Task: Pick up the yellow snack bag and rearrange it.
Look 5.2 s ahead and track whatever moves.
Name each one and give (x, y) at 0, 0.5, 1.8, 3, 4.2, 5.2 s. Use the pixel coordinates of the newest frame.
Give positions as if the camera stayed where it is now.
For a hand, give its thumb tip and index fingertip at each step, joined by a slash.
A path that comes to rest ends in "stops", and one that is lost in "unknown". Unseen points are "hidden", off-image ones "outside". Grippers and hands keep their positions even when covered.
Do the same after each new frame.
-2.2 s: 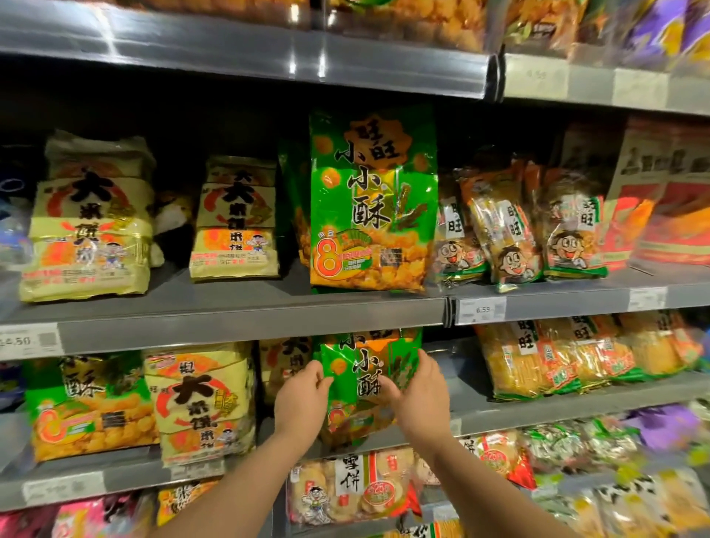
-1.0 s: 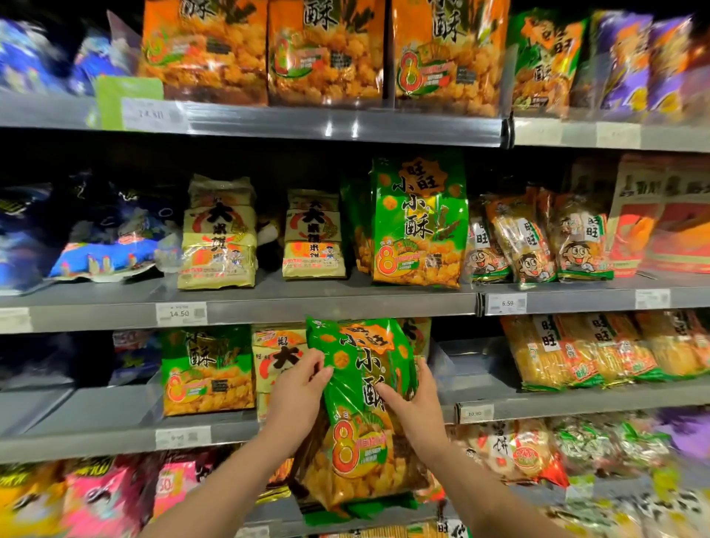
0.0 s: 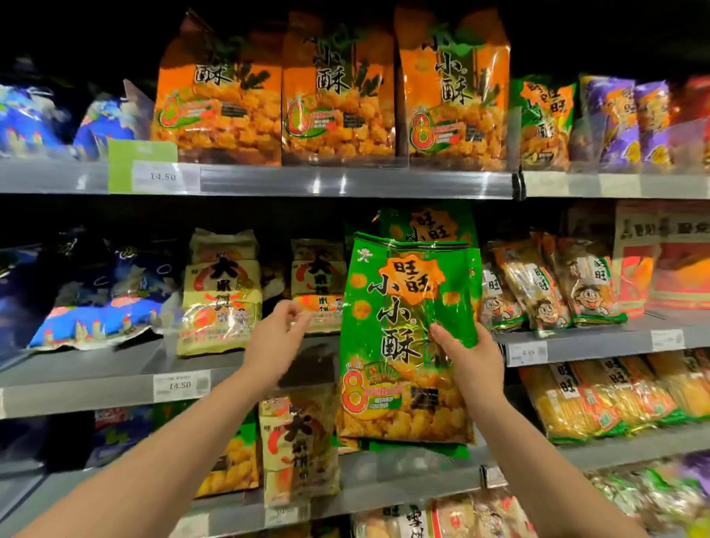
green snack bags: (406, 342) (402, 336) (390, 338) (336, 302) (325, 268) (335, 277)
pale yellow rice cracker pack: (317, 284) (321, 286) (219, 273) (203, 286) (215, 290) (215, 290)
left hand: (310, 311)/(304, 308) (303, 313)/(278, 300) (209, 307)/(196, 277) (265, 347)/(254, 304) (317, 315)/(298, 282) (287, 320)/(296, 280)
right hand: (432, 324)/(447, 320) (430, 323)/(444, 316) (416, 323)/(437, 321) (364, 275)/(401, 277) (342, 324)/(363, 252) (371, 328)/(387, 296)

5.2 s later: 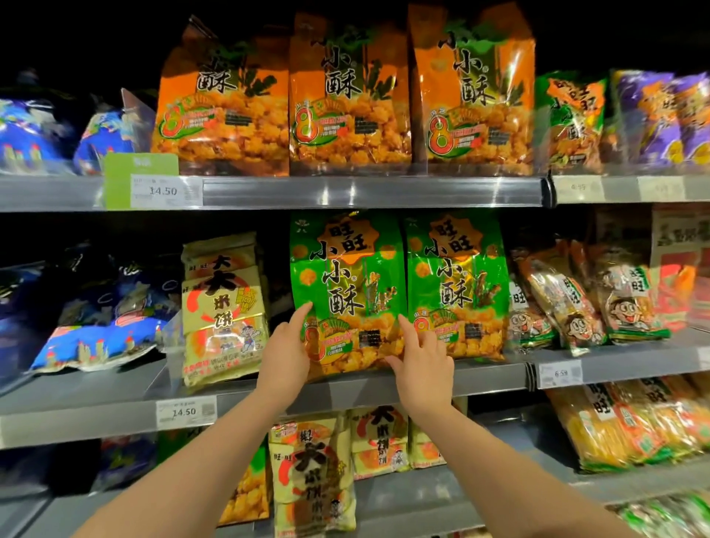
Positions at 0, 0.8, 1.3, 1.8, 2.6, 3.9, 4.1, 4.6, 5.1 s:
pale yellow rice cracker pack: (223, 308) (221, 305) (228, 304) (258, 294) (301, 303) (429, 421) (472, 461) (520, 525) (478, 460)
pale yellow rice cracker pack: hidden hidden hidden (192, 296) (226, 311) (322, 437) (373, 479) outside (397, 470)
left hand: (297, 340)/(307, 297) (219, 341)/(198, 317) (213, 354)/(186, 320) (201, 326)/(198, 322) (252, 329)/(210, 330) (331, 504)/(301, 480) outside/(359, 517) outside (403, 496)/(373, 468)
right hand: (388, 348)/(405, 312) (223, 339)/(261, 302) (208, 324)/(256, 314) (242, 314)/(279, 295) (299, 331)/(321, 309) (446, 468)/(451, 433) (500, 515)/(487, 471) outside/(531, 529) (496, 483)/(493, 458)

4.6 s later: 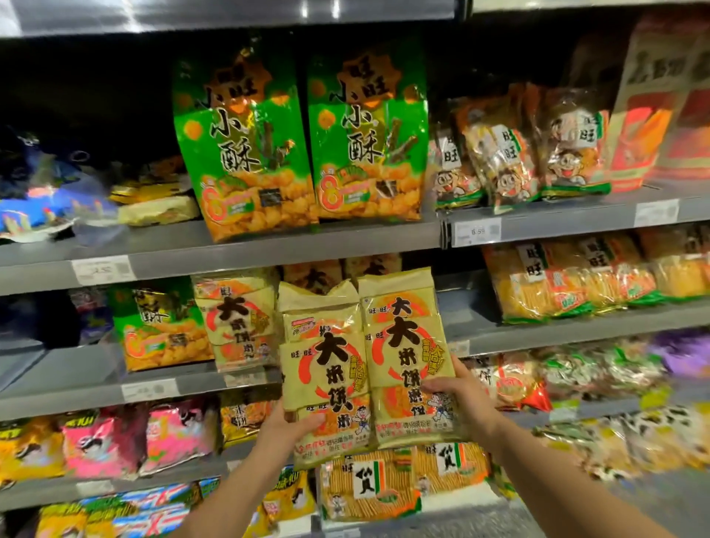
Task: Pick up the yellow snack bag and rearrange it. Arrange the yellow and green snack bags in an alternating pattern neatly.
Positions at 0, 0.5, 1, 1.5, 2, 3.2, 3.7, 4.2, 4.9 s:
pale yellow rice cracker pack: (407, 355) (390, 310) (387, 303) (389, 306) (385, 297) (385, 292) (384, 289) (377, 284) (354, 280)
pale yellow rice cracker pack: (325, 372) (317, 322) (315, 308) (316, 299) (317, 303) (316, 305) (316, 302) (312, 294) (312, 293)
left hand: (333, 415)/(314, 394) (316, 338)/(298, 320) (311, 321)/(288, 312) (331, 321)/(293, 292) (380, 337)/(355, 308) (332, 329)/(320, 297) (338, 322)/(322, 283) (317, 310)/(292, 275) (165, 271)/(166, 266)
right hand: (419, 390)/(421, 359) (400, 328)/(405, 310) (398, 314)/(402, 299) (402, 324)/(413, 303) (398, 309)/(408, 291) (393, 310)/(377, 278) (370, 317)/(374, 274) (326, 307)/(349, 276) (175, 257)/(199, 243)

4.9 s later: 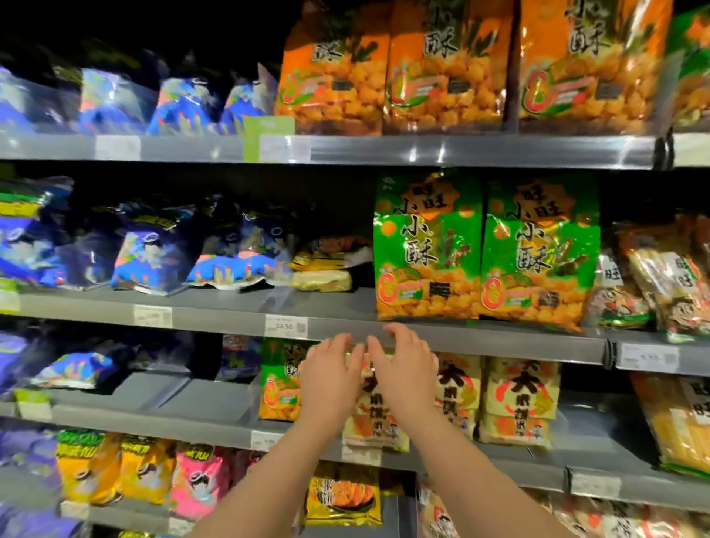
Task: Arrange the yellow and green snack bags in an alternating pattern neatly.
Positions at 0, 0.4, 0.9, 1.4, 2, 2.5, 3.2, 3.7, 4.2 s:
golden yellow seaweed cracker bag: (330, 255) (330, 255) (327, 251) (329, 246) (334, 259) (324, 264) (296, 259) (293, 257) (232, 233)
left hand: (358, 342)/(350, 336) (312, 287)/(304, 285) (312, 282)/(300, 267) (309, 281)/(302, 271) (311, 272)/(288, 252) (302, 271)/(291, 257) (257, 242)/(266, 255) (264, 275)/(257, 235) (205, 269)/(184, 227)
right hand: (372, 333)/(384, 323) (335, 277)/(347, 278) (339, 254)/(367, 249) (347, 244)/(353, 248) (360, 272)/(359, 272) (340, 260)/(352, 267) (326, 278)/(329, 280) (338, 290)/(353, 297) (327, 274)/(354, 258)

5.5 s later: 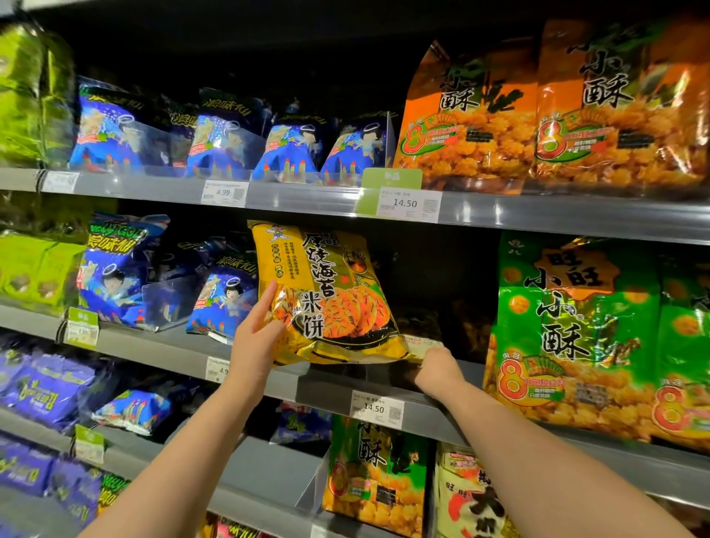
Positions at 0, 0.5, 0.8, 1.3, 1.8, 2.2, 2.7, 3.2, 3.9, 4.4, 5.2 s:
pale yellow rice cracker pack: (419, 342) (420, 340) (414, 351) (426, 371) (428, 398) (423, 405) (410, 462) outside outside (591, 537) outside
golden yellow seaweed cracker bag: (327, 294) (321, 294) (302, 295) (305, 340) (302, 375) (308, 398) (284, 476) outside outside outside outside
left hand: (285, 327)/(276, 280) (277, 328)/(270, 280) (255, 334)/(251, 281) (262, 376)/(258, 320) (267, 416)/(258, 357) (285, 453)/(269, 385) outside/(248, 484) outside outside outside outside
right hand: (413, 374)/(430, 363) (451, 344)/(448, 343) (447, 357)/(445, 361) (463, 402)/(457, 417) (458, 470)/(461, 481) (438, 431)/(478, 429) (423, 490)/(440, 469) outside outside outside outside

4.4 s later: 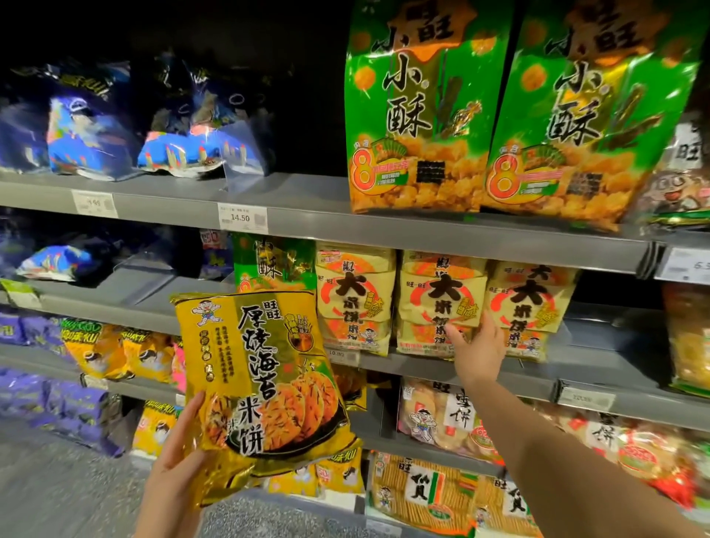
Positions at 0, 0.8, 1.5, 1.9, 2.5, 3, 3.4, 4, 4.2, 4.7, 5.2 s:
golden yellow seaweed cracker bag: (262, 383) (254, 387) (246, 390) (242, 397) (236, 393) (238, 383) (239, 371) (240, 344) (236, 343) (215, 352) (204, 344)
left hand: (223, 453)/(215, 396) (211, 453)/(203, 390) (202, 451)/(196, 392) (201, 462)/(199, 402) (193, 456)/(193, 398) (198, 440)/(187, 384) (199, 428)/(190, 373) (195, 397)/(190, 341) (197, 396)/(190, 342) (180, 402)/(164, 346) (173, 397)/(161, 344)
right hand: (446, 322)/(483, 306) (432, 349)/(493, 345) (428, 330)/(457, 358) (440, 322)/(435, 345) (439, 307)/(433, 337) (397, 321)/(434, 277) (403, 329)/(430, 282) (406, 326)/(443, 282) (405, 326)/(443, 282) (339, 344)/(341, 284) (336, 324)/(331, 274)

